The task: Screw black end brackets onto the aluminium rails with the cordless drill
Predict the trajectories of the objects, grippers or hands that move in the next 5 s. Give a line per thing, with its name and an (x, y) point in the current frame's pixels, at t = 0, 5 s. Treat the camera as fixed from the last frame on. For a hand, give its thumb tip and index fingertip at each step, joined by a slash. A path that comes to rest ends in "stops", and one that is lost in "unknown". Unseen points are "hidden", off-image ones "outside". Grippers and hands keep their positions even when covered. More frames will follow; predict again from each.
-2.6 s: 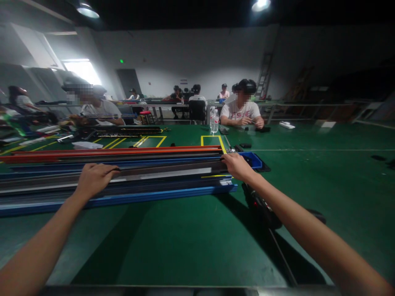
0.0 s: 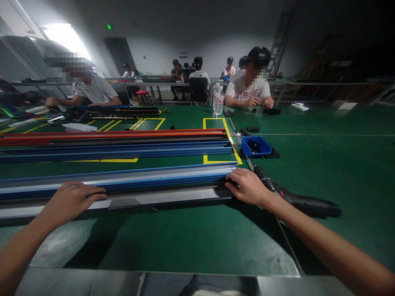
black-edged aluminium rail: (117, 203) (144, 198)
left hand: (103, 195)/(105, 196) (221, 207)/(212, 185)

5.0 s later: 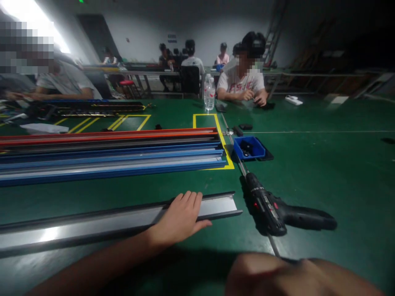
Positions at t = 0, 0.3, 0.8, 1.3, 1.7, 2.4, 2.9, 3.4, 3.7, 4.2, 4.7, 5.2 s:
black-edged aluminium rail: (117, 224) (137, 217) (119, 212) (115, 210) (114, 208) (109, 210) (93, 212) (101, 210) (107, 209) (115, 209) stops
black end bracket: hidden hidden hidden hidden hidden (235, 151) (207, 182) (211, 187) (209, 185) (211, 180) (215, 176) (219, 168)
left hand: (210, 222)/(201, 195) (202, 218)/(199, 196) (189, 220)/(187, 193) (172, 219)/(175, 195) (177, 215)/(178, 191) (180, 215)/(181, 191) (181, 216)/(181, 189) (180, 215)/(181, 190) (180, 215)/(181, 192) (198, 218)/(197, 191) stops

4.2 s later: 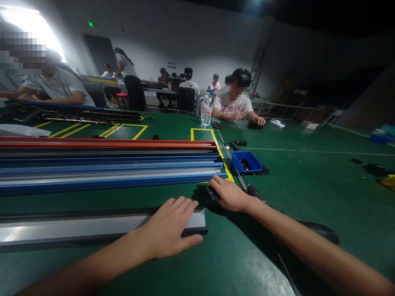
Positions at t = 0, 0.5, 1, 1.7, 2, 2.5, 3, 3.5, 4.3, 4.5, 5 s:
black-edged aluminium rail: (102, 226) (102, 226) (99, 227) (89, 223) (76, 221) (88, 218) (96, 215) (86, 216) stops
black cordless drill: (315, 231) (315, 231) (315, 231) (315, 231) (315, 231) (315, 231) (315, 231) (315, 231) (315, 231) (315, 231) (273, 227)
black end bracket: (213, 193) (217, 190) (221, 180) (198, 206) (190, 209) (197, 208) (188, 209) (189, 214) stops
left hand: (200, 237)/(198, 206) (200, 235)/(196, 206) (199, 234)/(196, 206) (181, 228)/(181, 204) (181, 226)/(181, 203) (181, 227)/(182, 203) (180, 228)/(182, 204) (205, 190)/(204, 190) (204, 186)/(204, 191) (205, 184)/(204, 187) (181, 202)/(192, 199)
right hand: (217, 195)/(209, 190) (224, 193)/(213, 189) (217, 184)/(214, 182) (209, 206)/(200, 215) (203, 213)/(196, 214) (203, 212)/(208, 206) (196, 212)/(196, 205) (275, 217)/(264, 202) (290, 237)/(267, 208) (287, 234)/(270, 216) (302, 233)/(274, 209)

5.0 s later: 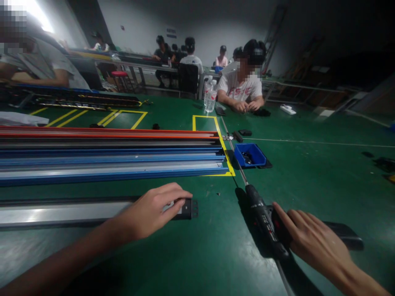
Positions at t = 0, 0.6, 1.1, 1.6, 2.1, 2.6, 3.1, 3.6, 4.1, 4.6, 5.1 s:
black-edged aluminium rail: (93, 212) (93, 212) (93, 212) (93, 212) (93, 212) (93, 212) (93, 212) (93, 212) (107, 213) (94, 208) (96, 206)
black cordless drill: (270, 226) (278, 225) (253, 218) (251, 217) (248, 218) (250, 218) (252, 216) (258, 197) (245, 194) (248, 200) (250, 198)
black end bracket: (190, 209) (190, 209) (190, 209) (190, 209) (190, 209) (190, 209) (190, 209) (190, 209) (187, 213) (179, 203) (182, 202)
small screw: hidden hidden (180, 189) (179, 191) (179, 193) (179, 195) (177, 194) (199, 164) (187, 162) (188, 176) (191, 172)
left hand: (181, 202)/(192, 198) (177, 184)/(174, 186) (178, 182)/(172, 185) (180, 187)/(174, 190) (183, 190)/(174, 193) (182, 192)/(175, 195) (186, 195)/(179, 189) (195, 221)/(198, 194) (188, 222)/(190, 209) (180, 217)/(182, 201) (184, 209)/(180, 195)
right hand: (298, 229)/(273, 205) (274, 232)/(251, 208) (253, 224)/(231, 222) (254, 226)/(231, 224) (254, 227)/(232, 225) (254, 223)/(239, 230) (259, 227)/(243, 230) (269, 212)/(255, 209) (257, 205)/(243, 205) (256, 210)/(246, 211) (254, 207)/(243, 207)

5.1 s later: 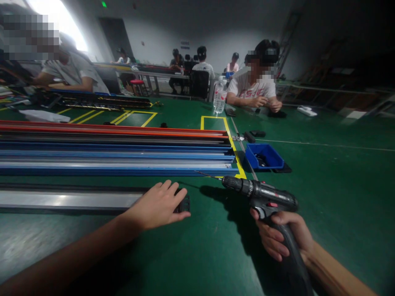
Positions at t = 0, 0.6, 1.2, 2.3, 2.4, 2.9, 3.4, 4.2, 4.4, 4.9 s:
black-edged aluminium rail: (94, 200) (102, 202) (99, 205) (87, 205) (85, 206) (78, 206) stops
black cordless drill: (268, 202) (268, 200) (269, 201) (266, 206) (266, 208) (262, 214) (260, 214) (257, 215) stops
black end bracket: (185, 204) (185, 201) (186, 205) (177, 203) (177, 204) (176, 204) (175, 204) stops
small screw: (196, 171) (200, 171) (196, 175) (184, 192) (185, 196) (180, 209) (182, 210) hidden hidden hidden
left hand: (187, 212)/(183, 196) (188, 206)/(183, 195) (189, 219)/(190, 195) (175, 214)/(185, 194) (174, 215)/(184, 195) (174, 214)/(182, 199) (175, 214)/(182, 199) (175, 214)/(180, 202) stops
right hand: (271, 217)/(257, 216) (270, 215)/(256, 213) (271, 215)/(257, 216) (278, 229)/(259, 229) (276, 230)/(258, 230) (274, 238)/(255, 238) (271, 238)/(253, 240) (265, 239)/(248, 242) (266, 238)/(245, 241) (266, 237)/(248, 243)

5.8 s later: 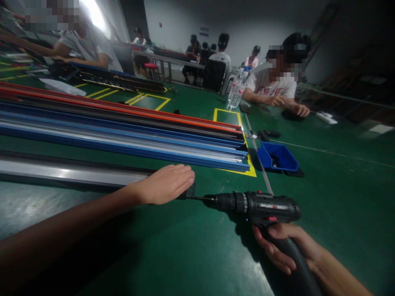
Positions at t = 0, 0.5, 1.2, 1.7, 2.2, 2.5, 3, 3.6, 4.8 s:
left hand: (194, 181)/(189, 187) (194, 181)/(189, 187) (193, 180)/(194, 175) (192, 180)/(186, 183) stops

